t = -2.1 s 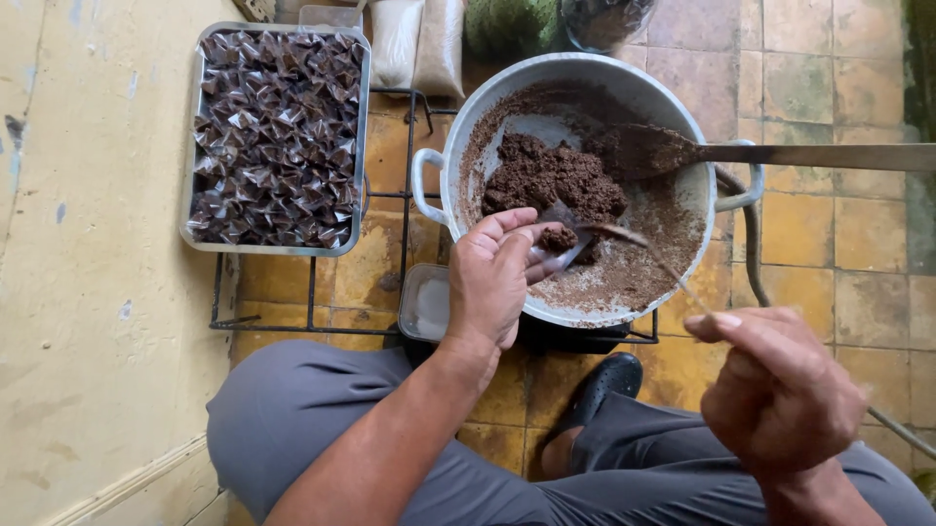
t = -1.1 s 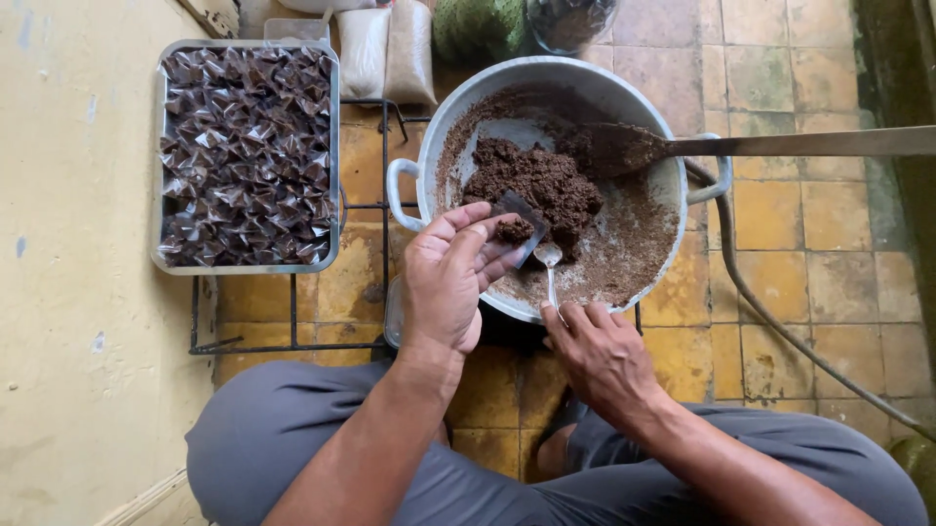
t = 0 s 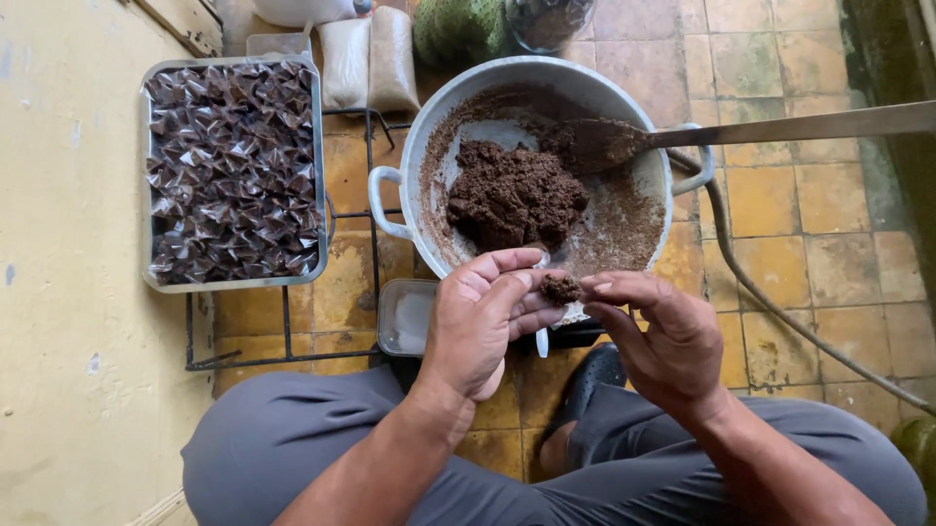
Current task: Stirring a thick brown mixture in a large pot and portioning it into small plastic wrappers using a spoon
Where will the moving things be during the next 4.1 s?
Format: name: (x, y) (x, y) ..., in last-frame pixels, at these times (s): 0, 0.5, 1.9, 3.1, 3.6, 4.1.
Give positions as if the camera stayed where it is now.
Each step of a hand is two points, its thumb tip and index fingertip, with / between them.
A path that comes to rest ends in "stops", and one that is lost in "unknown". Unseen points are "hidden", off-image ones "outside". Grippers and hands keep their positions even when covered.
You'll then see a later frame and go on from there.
clear plastic wrapper with brown filling: (562, 289) (564, 290) (570, 291) (572, 297) (575, 295) (583, 299)
left hand: (524, 279)/(535, 256) (525, 281)/(539, 258) (598, 311)/(566, 243) (604, 324)/(576, 242) (594, 311)/(570, 244) (574, 293)/(555, 241)
right hand: (584, 302)/(594, 286) (584, 303)/(595, 297) (597, 313)/(605, 303) (603, 314)/(608, 307) (601, 318)/(606, 309) (599, 322)/(614, 295)

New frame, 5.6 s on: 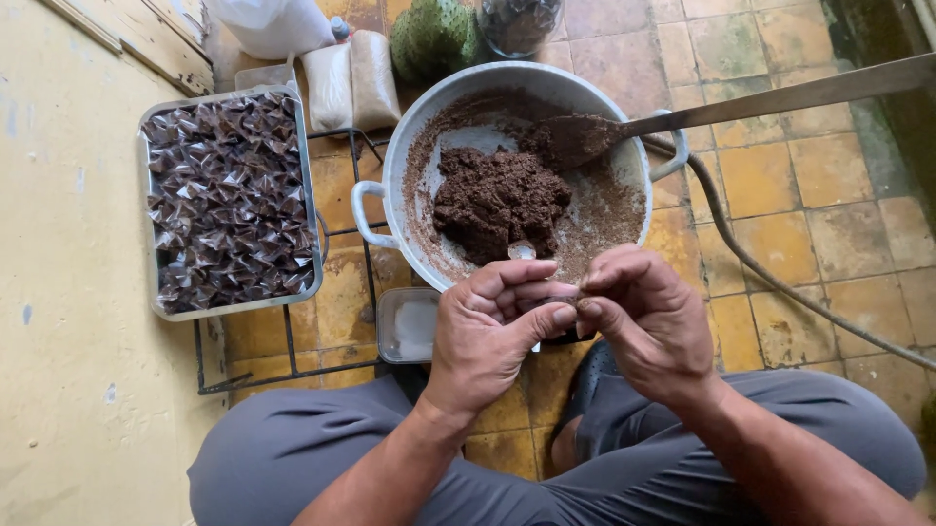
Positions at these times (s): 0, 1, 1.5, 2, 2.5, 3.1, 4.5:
clear plastic wrapper with brown filling: (576, 294) (544, 276) (510, 263) (510, 252) (514, 245) (531, 248) (532, 243)
left hand: (571, 310)/(553, 267) (524, 260)/(530, 239) (483, 244)/(487, 228) (484, 231)/(488, 217) (490, 231)/(490, 209) (508, 241)/(503, 215) (502, 237)/(496, 211)
right hand: (594, 296)/(596, 288) (578, 258)/(588, 227) (548, 259)/(551, 225) (532, 265)/(532, 268) (558, 246)/(549, 239) (521, 265)/(539, 228) (529, 259)/(545, 222)

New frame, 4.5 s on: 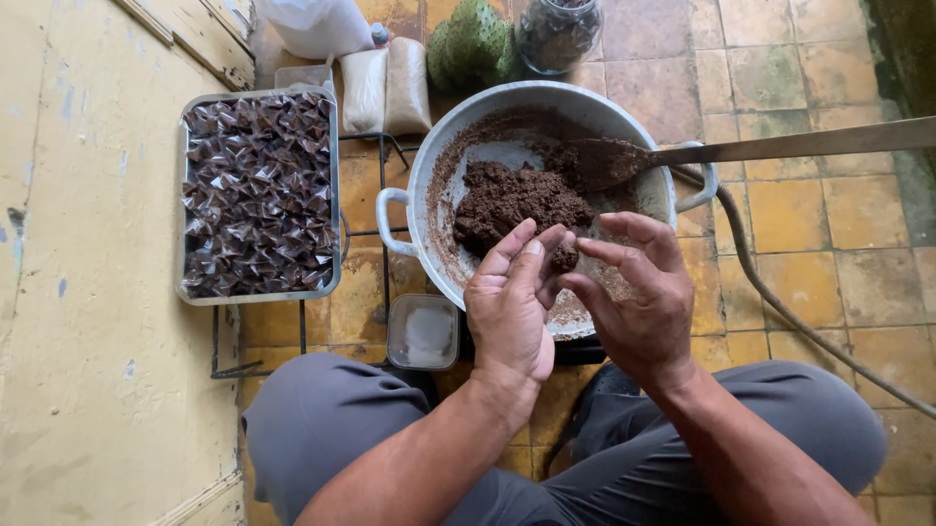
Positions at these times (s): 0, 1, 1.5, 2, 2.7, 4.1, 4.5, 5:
clear plastic wrapper with brown filling: (565, 257) (552, 254) (558, 258) (582, 247) (569, 262) (557, 289) (566, 288) (567, 289)
left hand: (535, 249)/(530, 222) (520, 244)/(514, 219) (527, 246)/(523, 220) (550, 268)/(545, 221) (551, 257)/(540, 229) (543, 272)/(545, 236) (552, 278)/(557, 240) (555, 274)/(563, 232)
right hand: (561, 272)/(579, 238) (565, 271)/(573, 264) (573, 274)/(580, 271) (590, 266)/(599, 260) (573, 279)/(584, 277) (568, 301)/(572, 301) (579, 297)/(583, 291) (580, 286)/(583, 286)

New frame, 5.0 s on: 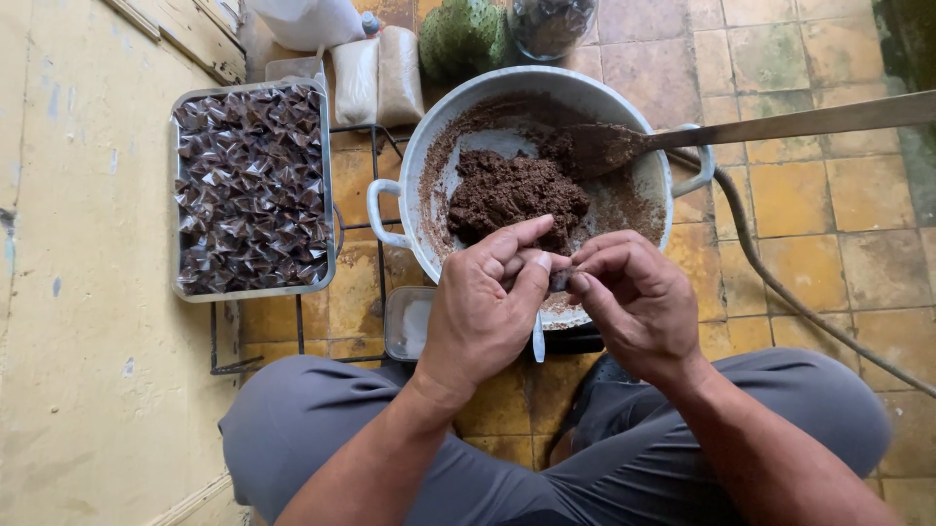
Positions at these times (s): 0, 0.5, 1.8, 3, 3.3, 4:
clear plastic wrapper with brown filling: (560, 278) (567, 280) (585, 278) (588, 257) stops
left hand: (546, 263)/(554, 220) (576, 295)/(561, 222) (577, 281)/(558, 223) (584, 262)/(559, 214) (585, 256)/(562, 212) (579, 252)/(539, 196)
right hand: (574, 274)/(577, 274) (573, 274)/(575, 276) (598, 267)/(588, 257) (585, 269)/(592, 241) (587, 262)/(588, 236) (584, 257)/(588, 242)

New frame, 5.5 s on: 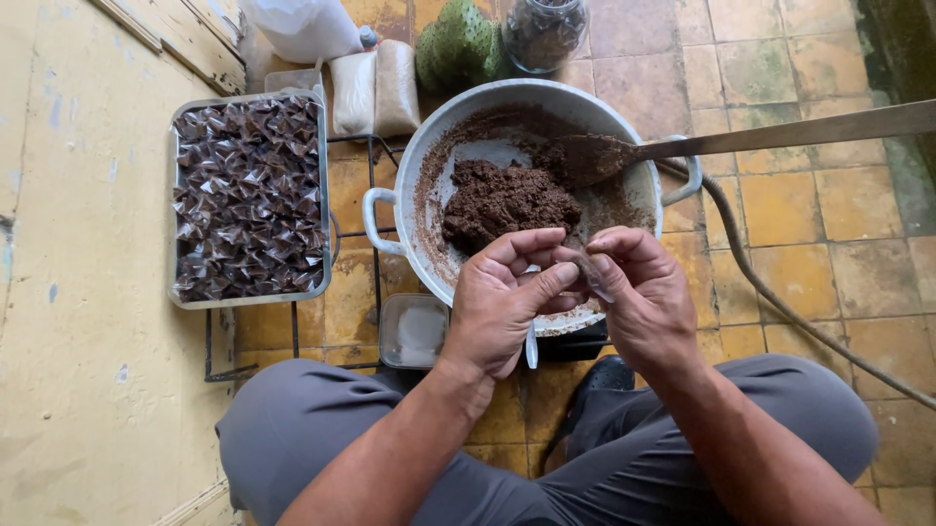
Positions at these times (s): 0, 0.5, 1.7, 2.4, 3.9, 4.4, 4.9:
clear plastic wrapper with brown filling: (588, 272) (579, 260) (587, 267) (589, 269) (581, 266) (567, 256) (568, 242)
left hand: (571, 266)/(558, 234) (558, 256)/(544, 230) (582, 271)/(564, 239) (589, 273)/(568, 242) (585, 276)/(565, 254) (559, 246)/(551, 231) (590, 292)/(541, 252)
right hand: (593, 254)/(593, 248) (583, 271)/(577, 247) (594, 273)/(593, 261) (605, 272)/(602, 261) (602, 269)/(599, 263) (587, 250)/(582, 249) (598, 229)/(592, 225)

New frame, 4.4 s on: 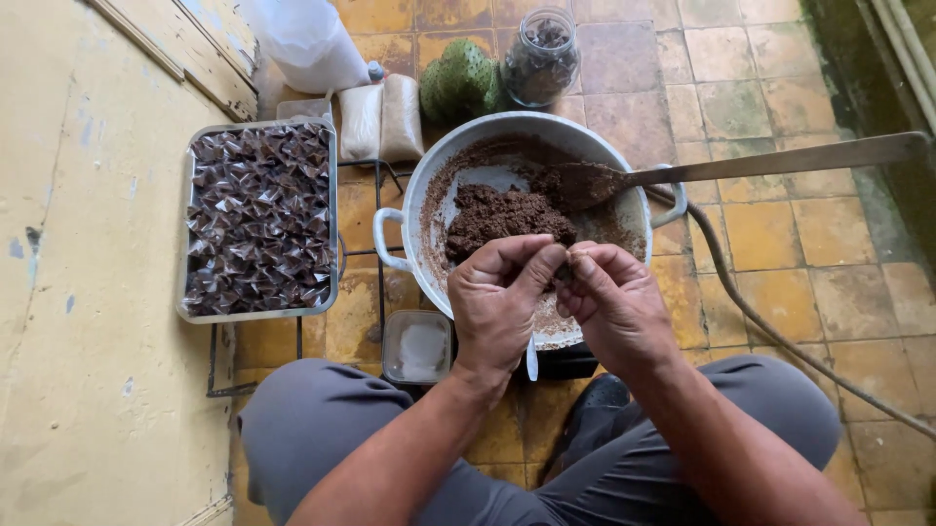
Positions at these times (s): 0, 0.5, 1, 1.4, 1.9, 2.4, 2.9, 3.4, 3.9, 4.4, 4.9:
left hand: (560, 254)/(552, 242) (589, 293)/(544, 259) (565, 273)/(544, 242) (561, 272)/(552, 247) (561, 269)/(557, 248) (558, 271)/(550, 255) (557, 270)/(547, 258) (546, 262)/(541, 253) (551, 271)/(515, 215) (547, 272)/(498, 205) (549, 273)/(497, 203)
right hand: (584, 262)/(579, 261) (594, 243)/(588, 239) (595, 257)/(575, 247) (578, 264)/(576, 247) (573, 267)/(576, 244) (567, 265)/(566, 256) (563, 265)/(561, 260) (570, 270)/(563, 237) (575, 259)/(572, 252) (567, 264)/(566, 247) (568, 264)/(564, 255)

